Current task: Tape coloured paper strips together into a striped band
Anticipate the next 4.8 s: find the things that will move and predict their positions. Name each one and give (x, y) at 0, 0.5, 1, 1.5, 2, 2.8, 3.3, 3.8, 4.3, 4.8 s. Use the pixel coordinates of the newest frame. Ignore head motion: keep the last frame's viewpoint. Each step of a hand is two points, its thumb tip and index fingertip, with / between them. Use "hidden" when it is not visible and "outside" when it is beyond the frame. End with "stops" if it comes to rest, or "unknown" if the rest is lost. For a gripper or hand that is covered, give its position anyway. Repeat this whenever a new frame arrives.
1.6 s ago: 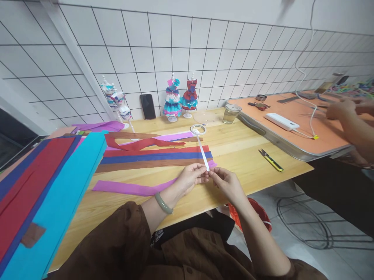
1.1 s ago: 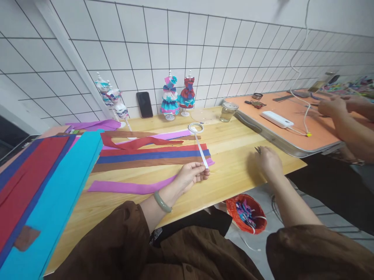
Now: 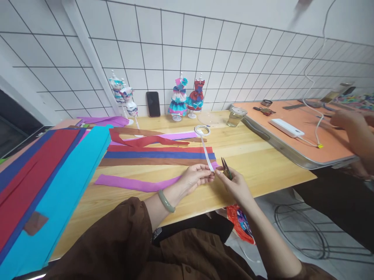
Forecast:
black and yellow thread snips: (227, 170) (220, 168) (219, 170) (221, 173) (217, 184) (214, 180) (213, 177) (211, 173) stops
right hand: (217, 171)/(216, 170) (212, 170)/(212, 174) (211, 171)/(211, 175) (214, 174)/(212, 170) (219, 178)/(212, 182) (215, 174)/(211, 180) (216, 176)/(210, 179) (214, 175)/(210, 179) (215, 175)/(210, 180) (214, 175)/(212, 182)

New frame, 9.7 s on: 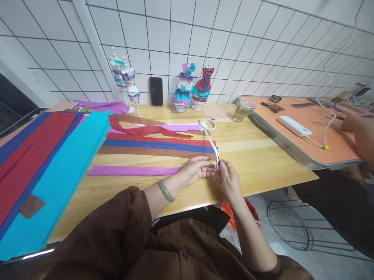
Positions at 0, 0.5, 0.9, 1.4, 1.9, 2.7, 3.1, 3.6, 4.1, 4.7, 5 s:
black and yellow thread snips: (214, 165) (213, 168) (216, 172) (216, 172) (216, 173) (217, 174) (215, 170) (214, 167) stops
strip of white tape: (215, 152) (210, 155) stops

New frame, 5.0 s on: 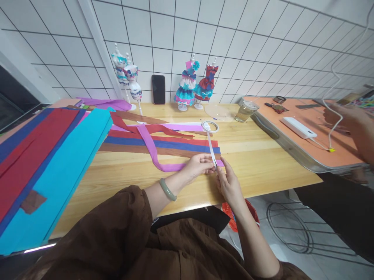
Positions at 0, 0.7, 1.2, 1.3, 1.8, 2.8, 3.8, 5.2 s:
black and yellow thread snips: (216, 166) (216, 169) (217, 171) (218, 170) (220, 178) (222, 179) (221, 179) (218, 173)
left hand: (216, 166)/(216, 159) (214, 159)/(214, 158) (214, 162)/(214, 156) (214, 162)/(214, 156) (212, 161)/(211, 153) (214, 164)/(212, 155) stops
right hand: (219, 168)/(220, 159) (218, 171)/(221, 162) (219, 172)/(222, 162) (219, 171)/(222, 162) (222, 173)/(223, 166) (224, 173)/(221, 164) (222, 172)/(221, 164) (220, 166)/(221, 159)

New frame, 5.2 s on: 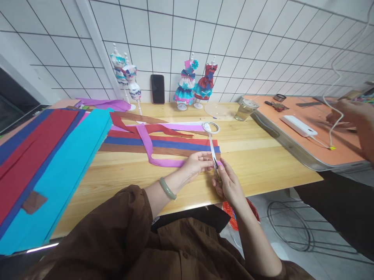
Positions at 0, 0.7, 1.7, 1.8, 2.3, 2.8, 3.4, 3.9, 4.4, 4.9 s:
black and yellow thread snips: (217, 173) (217, 168) (217, 165) (217, 165) (217, 165) (218, 164) (216, 170) (218, 177) (251, 163) (217, 132)
strip of white tape: (214, 156) (214, 155) (215, 154) (215, 154) (214, 153) (216, 154) (213, 160) (212, 162) (213, 166) (212, 162)
left hand: (215, 163)/(213, 155) (215, 164)/(214, 157) (216, 166)/(215, 156) (216, 166)/(215, 156) (217, 166)/(215, 156) (216, 165)/(216, 156) (216, 159)/(213, 159) (212, 155)/(209, 156) (212, 159)/(208, 156) (214, 159)/(209, 156)
right hand: (219, 165)/(221, 158) (219, 163)/(220, 157) (219, 164)/(219, 157) (219, 164)/(219, 157) (218, 164)/(219, 158) (219, 164)/(216, 158) (218, 171)/(216, 161) (220, 175)/(221, 165) (241, 165)/(235, 159) (215, 135)/(214, 135)

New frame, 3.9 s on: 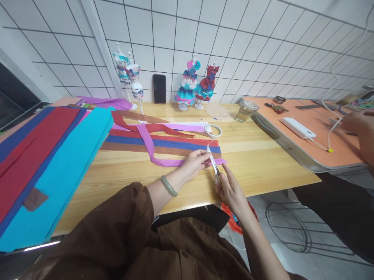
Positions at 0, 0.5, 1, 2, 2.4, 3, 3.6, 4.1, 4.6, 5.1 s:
black and yellow thread snips: (219, 177) (251, 163) (218, 133) (241, 151) (236, 172) (245, 175) (256, 184) (231, 188) (227, 187) (226, 180)
roll of white tape: (213, 131) (213, 131) (211, 129) (232, 142) stops
strip of white tape: (213, 162) (214, 165) (213, 162) (220, 171) (220, 172) (219, 176) (219, 177) (222, 171) stops
left hand: (213, 155)/(210, 156) (214, 159)/(209, 155) (215, 159)/(210, 155) (219, 164)/(217, 159) (221, 167)/(218, 161) (222, 170)/(220, 164) (222, 171)/(220, 165) (221, 168)/(220, 164) (223, 171)/(221, 164) (225, 174)/(224, 166)
right hand: (221, 174)/(222, 165) (242, 165)/(235, 159) (216, 136)/(214, 135) (233, 155)/(230, 158) (224, 176)/(221, 171) (232, 179)/(228, 172) (253, 175)/(245, 170) (233, 181)/(224, 188) (230, 180)/(226, 196) (228, 174)/(221, 179)

